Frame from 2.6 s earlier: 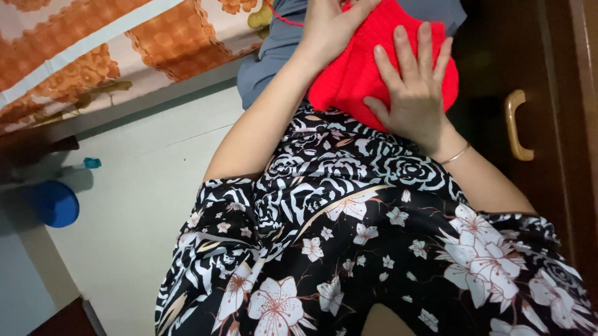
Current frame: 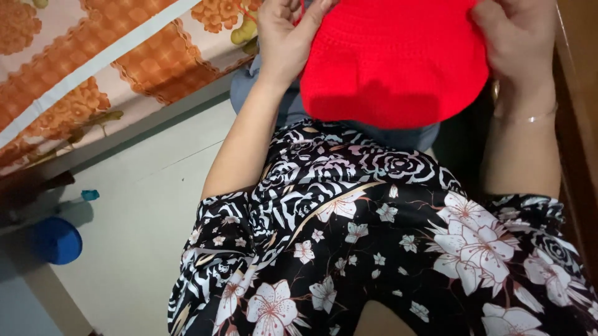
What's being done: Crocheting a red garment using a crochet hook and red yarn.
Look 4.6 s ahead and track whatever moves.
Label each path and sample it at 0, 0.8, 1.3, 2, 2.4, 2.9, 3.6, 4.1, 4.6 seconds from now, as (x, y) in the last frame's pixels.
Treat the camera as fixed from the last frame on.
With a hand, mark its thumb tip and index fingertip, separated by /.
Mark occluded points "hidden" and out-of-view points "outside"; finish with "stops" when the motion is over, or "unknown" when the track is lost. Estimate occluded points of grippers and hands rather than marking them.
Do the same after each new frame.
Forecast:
red crocheted garment: (392, 54) (367, 69) (350, 69) (367, 84) (374, 79) (353, 88) (351, 89) (300, 132) (315, 114)
gold crochet hook: hidden (371, 5) (336, 2) (420, 21) outside (440, 9) (418, 6) (412, 64) (413, 42)
red yarn strand: (301, 11) (301, 15) (284, 15) (317, 3) outside (369, 10) (302, 5) (366, 23) (317, 1)
left hand: (324, 0)/outside (325, 22)/(323, 1) (307, 16)/(302, 9) (339, 31)/outside (375, 15)/(365, 15) (332, 5)/(359, 6) (351, 73)/outside (336, 84)/(391, 10) (337, 83)/outside
right hand: outside (437, 36)/(436, 21) (355, 89)/(357, 32) (406, 60)/(409, 3) outside/(395, 1) (387, 27)/(397, 17) (378, 12)/(385, 6) (370, 82)/(374, 71) (377, 52)/(377, 47)

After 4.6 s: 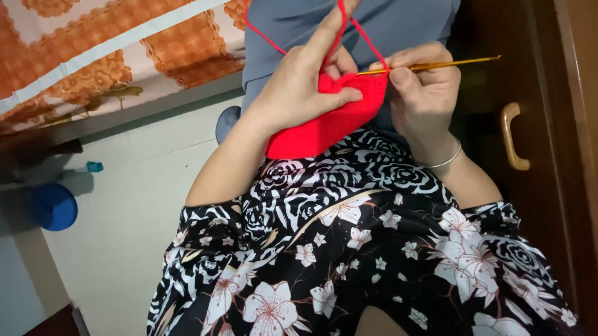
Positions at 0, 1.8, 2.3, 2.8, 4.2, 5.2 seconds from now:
red crocheted garment: (327, 119) (386, 90) (369, 93) (363, 103) (336, 99) (290, 128)
gold crochet hook: (430, 65) (439, 14) (418, 5) (396, 30) (429, 26) (441, 42)
red yarn strand: (346, 15) (310, 32) (246, 64) (338, 44) (361, 15) (394, 43)
left hand: (353, 94)/(345, 3) (225, 14)/outside (367, 40)/(351, 19) (316, 4)/(323, 22) (354, 70)/(366, 8) (340, 58)/(376, 44)
right hand: (394, 69)/(396, 66) (436, 11)/(429, 0) (385, 20)/(386, 18) (363, 45)/(367, 39) (410, 33)/(403, 28) (399, 62)/(402, 49)

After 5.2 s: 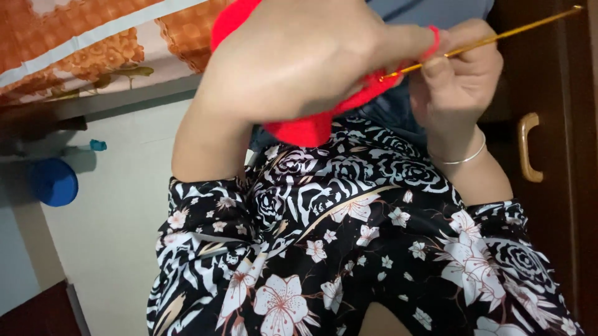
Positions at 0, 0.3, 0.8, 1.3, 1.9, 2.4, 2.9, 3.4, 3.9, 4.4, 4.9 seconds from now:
red crocheted garment: (316, 119) (333, 102) (348, 106) (349, 107) stops
gold crochet hook: (480, 43) (452, 32) (473, 33) (472, 32) (492, 44) (499, 76) (479, 32) (469, 41) (472, 34) (486, 36) (498, 37)
red yarn strand: (435, 39) (390, 18) (396, 18) (401, 19) (404, 19) (401, 20) stops
left hand: (376, 51)/(415, 39) (363, 59)/(402, 13) (385, 67)/(410, 10) (386, 67)/(420, 10) (386, 65)/(420, 14) (386, 56)/(416, 6) (389, 62)/(420, 2) (386, 66)/(425, 5) (386, 65)/(421, 6) (385, 66)/(420, 8) (384, 65)/(417, 10)
right hand: (434, 60)/(436, 47) (426, 39)/(423, 34) (447, 37)/(444, 35) (453, 37)/(442, 33) (448, 54)/(440, 45) (429, 68)/(427, 55) (453, 38)/(454, 35) (440, 50)/(431, 48) (449, 43)/(438, 43) (454, 48)/(448, 43) (448, 50)/(445, 46)

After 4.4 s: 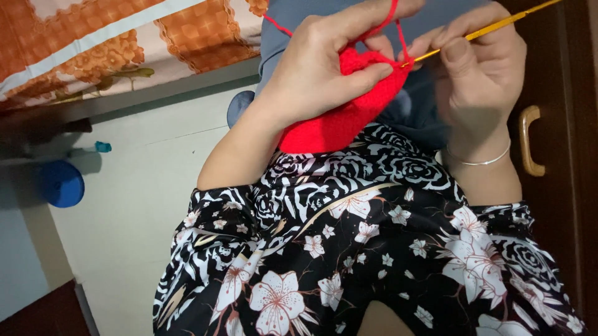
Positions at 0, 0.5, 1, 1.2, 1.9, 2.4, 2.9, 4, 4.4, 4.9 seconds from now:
red crocheted garment: (348, 108) (348, 110) (349, 111) (350, 111) (358, 104) stops
gold crochet hook: (484, 31) (497, 32) (498, 55) (500, 53) (496, 24) (482, 20) (481, 18) (491, 25) (501, 28) (486, 22)
red yarn strand: (392, 11) (393, 12) (399, 10) (398, 10) outside (395, 3) stops
left hand: (381, 64)/(414, 3) (380, 63)/(412, 5) (383, 50)/(417, 3) (383, 48)/outside (394, 51)/outside (390, 49)/outside (384, 49)/outside (385, 52)/outside (385, 51)/(418, 1) (388, 48)/outside
right hand: (451, 44)/(446, 39) (444, 46)/(443, 42) (436, 53)/(428, 54) (432, 51)/(426, 52) (449, 35)/(448, 29) (454, 29)/(449, 23) (454, 28)/(451, 24) (449, 33)/(448, 32) (444, 40)/(437, 40) (450, 33)/(446, 27)

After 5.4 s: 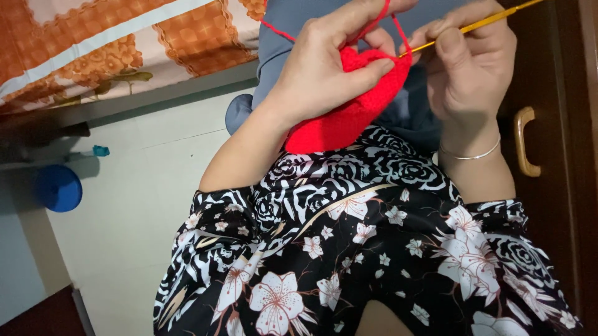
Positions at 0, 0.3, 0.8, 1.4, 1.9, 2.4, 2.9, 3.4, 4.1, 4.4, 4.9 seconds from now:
red crocheted garment: (353, 105) (355, 104) (355, 102) (367, 103) (378, 97) (377, 88) (368, 95) (362, 99) (374, 93) stops
gold crochet hook: (477, 24) (484, 37) (481, 53) (470, 46) (476, 65) (465, 25) (483, 55) (509, 62) (479, 26) (485, 54) (468, 71)
red yarn strand: (386, 9) (386, 9) (379, 7) (379, 4) (398, 13) (367, 3) (367, 4) (381, 4) outside outside outside
left hand: (384, 60)/(408, 2) (384, 59)/outside (388, 54)/(395, 9) (395, 55)/outside (407, 38)/outside (398, 45)/outside (394, 52)/outside (392, 65)/outside (403, 49)/outside (402, 48)/outside (402, 58)/outside
right hand: (445, 35)/(442, 28) (440, 46)/(436, 39) (429, 50)/(445, 40) (443, 45)/(443, 32) (436, 37)/(435, 23) (455, 18)/outside (439, 54)/(432, 34) (458, 59)/(441, 53) (467, 28)/(452, 18) (446, 47)/(438, 24) (422, 50)/(415, 36)

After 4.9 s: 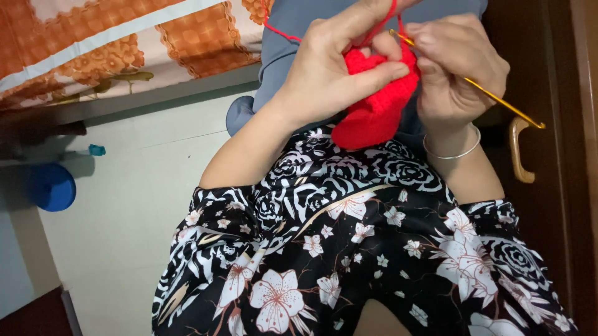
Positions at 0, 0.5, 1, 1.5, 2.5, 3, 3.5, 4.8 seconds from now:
red crocheted garment: (377, 99) (379, 83) (382, 98) (366, 115) (339, 112) (338, 113) (338, 115) (380, 101)
gold crochet hook: (467, 79) (495, 40) (501, 40) (473, 81) (473, 49) (479, 44) (481, 50) (446, 101)
red yarn strand: (393, 9) (379, 8) (370, 8) (431, 48) (391, 23) (396, 21) (399, 21) (369, 1)
left hand: (403, 66)/outside (385, 93)/(382, 3) (397, 89)/outside (331, 78)/(451, 28) (372, 77)/(406, 16) (369, 77)/(406, 15) (358, 75)/(406, 14) (411, 59)/outside
right hand: (424, 58)/(417, 45) (453, 35)/(444, 25) (459, 35)/(445, 21) (433, 79)/(430, 87) (433, 57)/(416, 55) (429, 57)/(415, 56) (427, 59)/(412, 59) (425, 55)/(422, 53)

